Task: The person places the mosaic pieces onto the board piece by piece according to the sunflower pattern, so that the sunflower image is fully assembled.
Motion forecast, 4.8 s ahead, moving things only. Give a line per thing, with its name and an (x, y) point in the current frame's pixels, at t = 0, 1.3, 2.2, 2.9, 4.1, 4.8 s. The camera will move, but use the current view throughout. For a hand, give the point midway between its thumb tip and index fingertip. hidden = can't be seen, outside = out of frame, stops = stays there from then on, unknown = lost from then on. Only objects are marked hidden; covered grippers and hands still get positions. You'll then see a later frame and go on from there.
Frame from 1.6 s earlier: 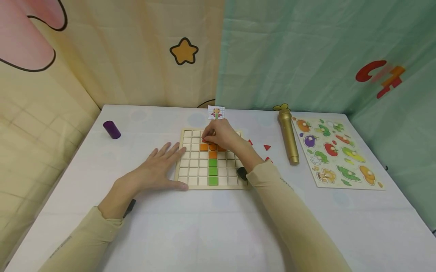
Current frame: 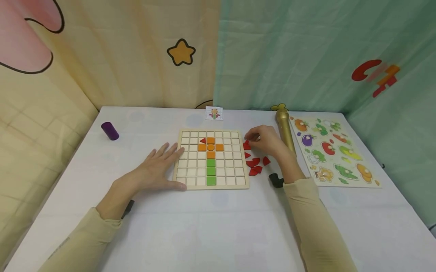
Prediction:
red triangle tile: hidden (231, 136) (219, 141) stops
red triangle tile: (265, 146) (265, 146) (265, 146) (265, 146) hidden (253, 146)
right hand: (247, 141) (228, 138) (217, 140) (220, 137) (262, 147) (251, 146)

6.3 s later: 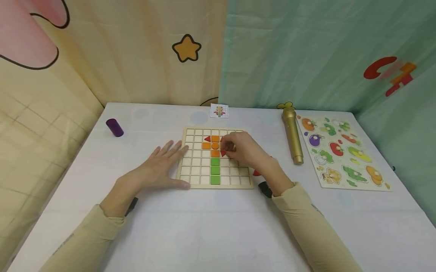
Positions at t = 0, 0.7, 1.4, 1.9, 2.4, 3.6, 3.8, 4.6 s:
red triangle tile: (252, 155) (252, 155) (252, 154) (252, 154) (249, 152) (207, 152) stops
right hand: (223, 152) (253, 143) (250, 155) (251, 155) (249, 153) (206, 150) stops

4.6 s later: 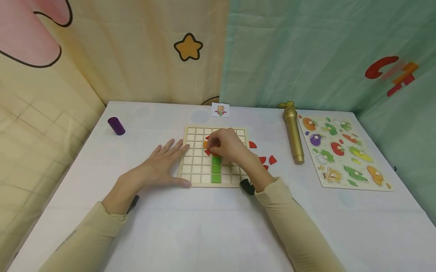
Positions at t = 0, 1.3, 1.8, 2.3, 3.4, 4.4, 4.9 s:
red quarter-circle tile: (263, 159) (263, 159) (263, 159) (262, 160) (251, 158) (225, 168) (225, 169)
right hand: (207, 149) (205, 147) (236, 146) (260, 159) (250, 158) (222, 167) (227, 160)

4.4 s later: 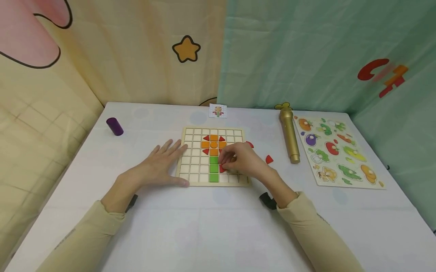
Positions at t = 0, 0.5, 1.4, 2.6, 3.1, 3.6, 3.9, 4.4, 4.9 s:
red quarter-circle tile: (250, 144) (250, 145) (250, 145) (235, 155) (234, 158) (232, 160) stops
right hand: (219, 166) (225, 159) (248, 149) (234, 156) (231, 158) (229, 159) (236, 154) (261, 151) (267, 160)

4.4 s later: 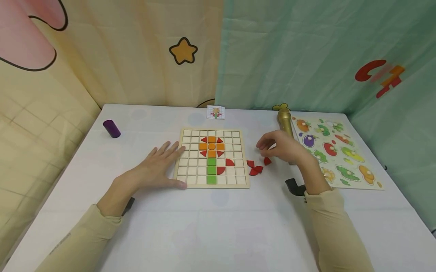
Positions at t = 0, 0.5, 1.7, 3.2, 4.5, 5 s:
red quarter-circle tile: (267, 161) (267, 161) (237, 155) (221, 164) stops
right hand: (259, 152) (265, 161) (235, 157) (222, 164) (247, 165) (248, 162)

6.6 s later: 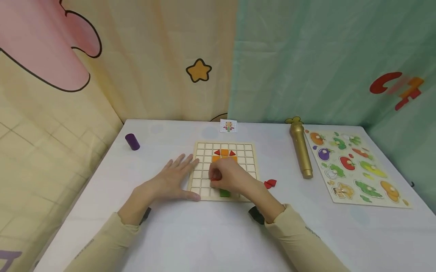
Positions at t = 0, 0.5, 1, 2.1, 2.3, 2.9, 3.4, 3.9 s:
red quarter-circle tile: (272, 182) (272, 182) (272, 182) (271, 181) (271, 180) (258, 170) (231, 168) (215, 169)
right hand: (209, 183) (211, 182) (218, 178) (268, 183) (268, 183) (254, 175) (227, 173) (211, 175)

